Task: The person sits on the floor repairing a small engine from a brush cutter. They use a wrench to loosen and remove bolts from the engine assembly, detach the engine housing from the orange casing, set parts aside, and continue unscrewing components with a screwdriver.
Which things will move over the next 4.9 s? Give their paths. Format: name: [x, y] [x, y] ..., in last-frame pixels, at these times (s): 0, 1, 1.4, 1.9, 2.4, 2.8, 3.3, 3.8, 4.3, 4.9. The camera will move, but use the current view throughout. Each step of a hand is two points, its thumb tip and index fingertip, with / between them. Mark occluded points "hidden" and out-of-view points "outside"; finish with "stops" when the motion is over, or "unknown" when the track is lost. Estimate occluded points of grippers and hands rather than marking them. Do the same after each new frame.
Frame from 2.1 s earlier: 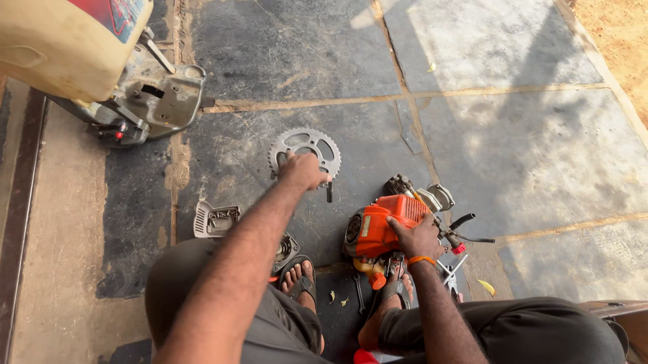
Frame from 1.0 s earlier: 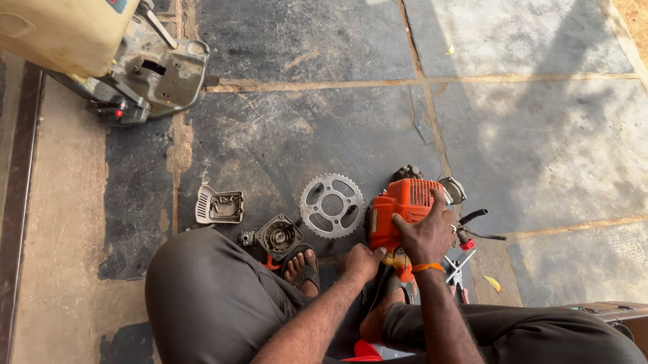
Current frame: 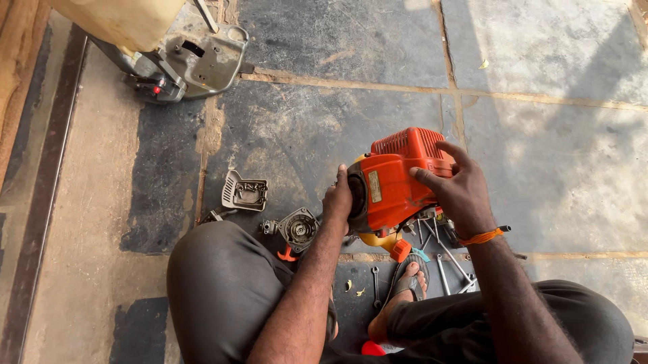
orange brush cutter engine: [397, 187] [382, 190] [380, 190] [380, 190] [380, 190] [380, 190] [379, 188] [390, 188] [377, 187] [376, 199]
left hand: [340, 169]/[343, 188] [351, 152]/[346, 150] [340, 142]/[331, 145] [229, 174]/[258, 180] [242, 212]/[282, 229] [212, 156]/[246, 164] [325, 164]/[327, 183] [338, 165]/[348, 181] [372, 168]/[320, 158] [373, 187]/[346, 166]
right hand: [415, 174]/[439, 145] [472, 177]/[473, 166] [480, 202]/[472, 184] [553, 255]/[512, 241] [526, 297]/[514, 294] [586, 268]/[575, 259] [434, 165]/[421, 165] [437, 164]/[411, 167] [436, 189]/[404, 198] [424, 192]/[404, 204]

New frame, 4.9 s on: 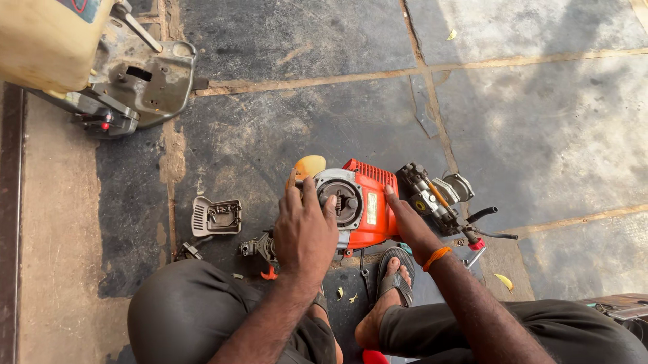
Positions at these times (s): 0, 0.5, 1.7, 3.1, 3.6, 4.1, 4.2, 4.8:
orange brush cutter engine: [344, 207] [342, 211] [350, 217] [353, 219] [343, 216] stops
teal T-handle screwdriver: [405, 248] hidden hidden [422, 259] [471, 179] [436, 176] [431, 178] [426, 185]
left hand: [335, 199]/[304, 179] [328, 175]/[301, 158] [319, 167]/[298, 155] [335, 180]/[317, 165] [389, 225]/[382, 186] [390, 220]/[379, 189] [391, 219]/[380, 189] [393, 224]/[380, 191]
right hand: [396, 190]/[381, 202] [396, 216]/[384, 228] [415, 250]/[412, 240] [417, 264]/[422, 249] [464, 178]/[467, 183] [428, 172]/[441, 171] [421, 176]/[435, 163] [410, 172]/[432, 187]

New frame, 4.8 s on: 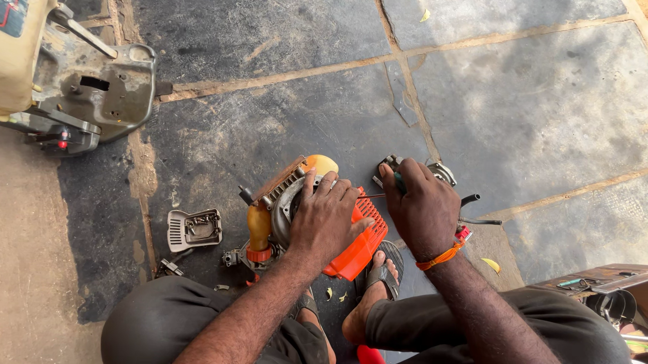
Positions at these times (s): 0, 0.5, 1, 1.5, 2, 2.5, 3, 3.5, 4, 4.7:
teal T-handle screwdriver: [395, 184] [384, 196] [388, 194] [403, 185] [399, 179] [383, 183] [382, 184] [371, 193] [403, 189] [389, 173]
right hand: [378, 172]/[402, 186] [374, 204]/[395, 184] [392, 196]/[381, 192] [391, 185]/[396, 171] [390, 179]/[393, 157] [364, 179]/[390, 188] [372, 179]/[390, 166] [386, 179]/[378, 198] [389, 185]/[400, 160] [373, 170]/[395, 163]

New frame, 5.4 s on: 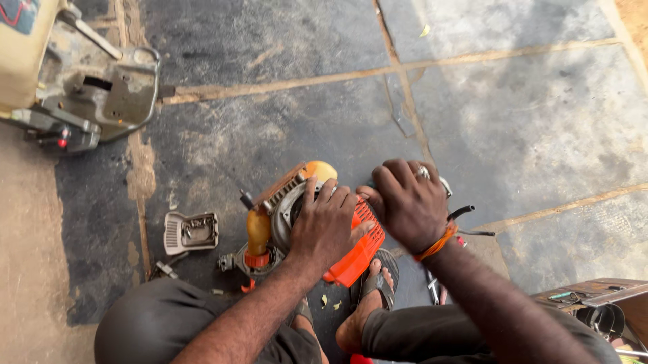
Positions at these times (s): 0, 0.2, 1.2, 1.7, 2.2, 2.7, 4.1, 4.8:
teal T-handle screwdriver: hidden hidden [403, 190] [396, 181] [384, 198] hidden [405, 178] [393, 176]
left hand: [368, 228]/[350, 199] [360, 221]/[349, 197] [372, 228]/[349, 195] [372, 226]/[347, 194] [375, 230]/[348, 193] [373, 226]/[347, 193] [374, 217]/[335, 185] [375, 218]/[340, 188]
right hand: [363, 182]/[385, 174] [372, 180]/[378, 178] [394, 182]/[390, 160] [374, 185]/[394, 173] [382, 175]/[407, 187] [406, 173]/[396, 182] [407, 173]/[395, 157] [380, 171]/[372, 156]

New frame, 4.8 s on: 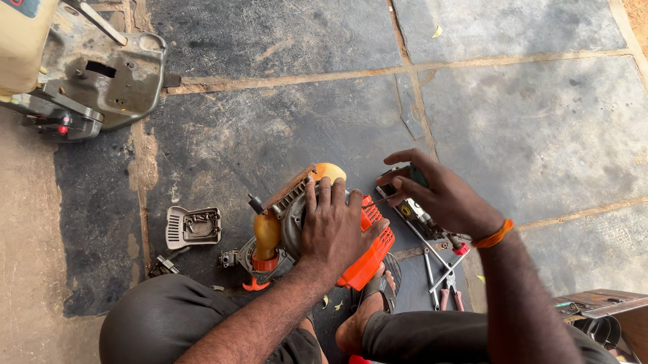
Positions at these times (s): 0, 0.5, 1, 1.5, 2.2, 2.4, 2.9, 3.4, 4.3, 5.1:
teal T-handle screwdriver: [410, 182] [413, 186] [398, 185] [386, 202] [398, 181] [398, 186] [406, 198] [414, 211] [424, 190] [408, 241]
right hand: [397, 177]/[389, 161] [402, 168]/[423, 188] [385, 178]/[405, 174] [397, 179]/[388, 197] [382, 191]/[368, 160] [383, 199]/[372, 168] [358, 195]/[388, 198] [405, 192]/[436, 172] [408, 184]/[397, 176] [394, 242]/[395, 233]

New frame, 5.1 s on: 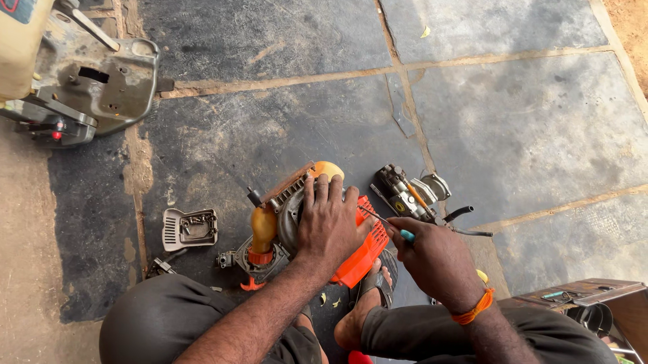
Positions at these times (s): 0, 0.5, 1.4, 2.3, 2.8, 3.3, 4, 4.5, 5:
teal T-handle screwdriver: [401, 232] [401, 209] [398, 204] [413, 185] [408, 181] [396, 186] [378, 197] [399, 183] [384, 178]
right hand: [388, 233]/[389, 225] [378, 221]/[379, 230] [377, 237]/[369, 166] [396, 179]/[381, 167] [398, 175]/[419, 176] [375, 190]/[401, 179] [388, 178]/[381, 192] [388, 169]/[388, 140] [367, 180]/[398, 185]

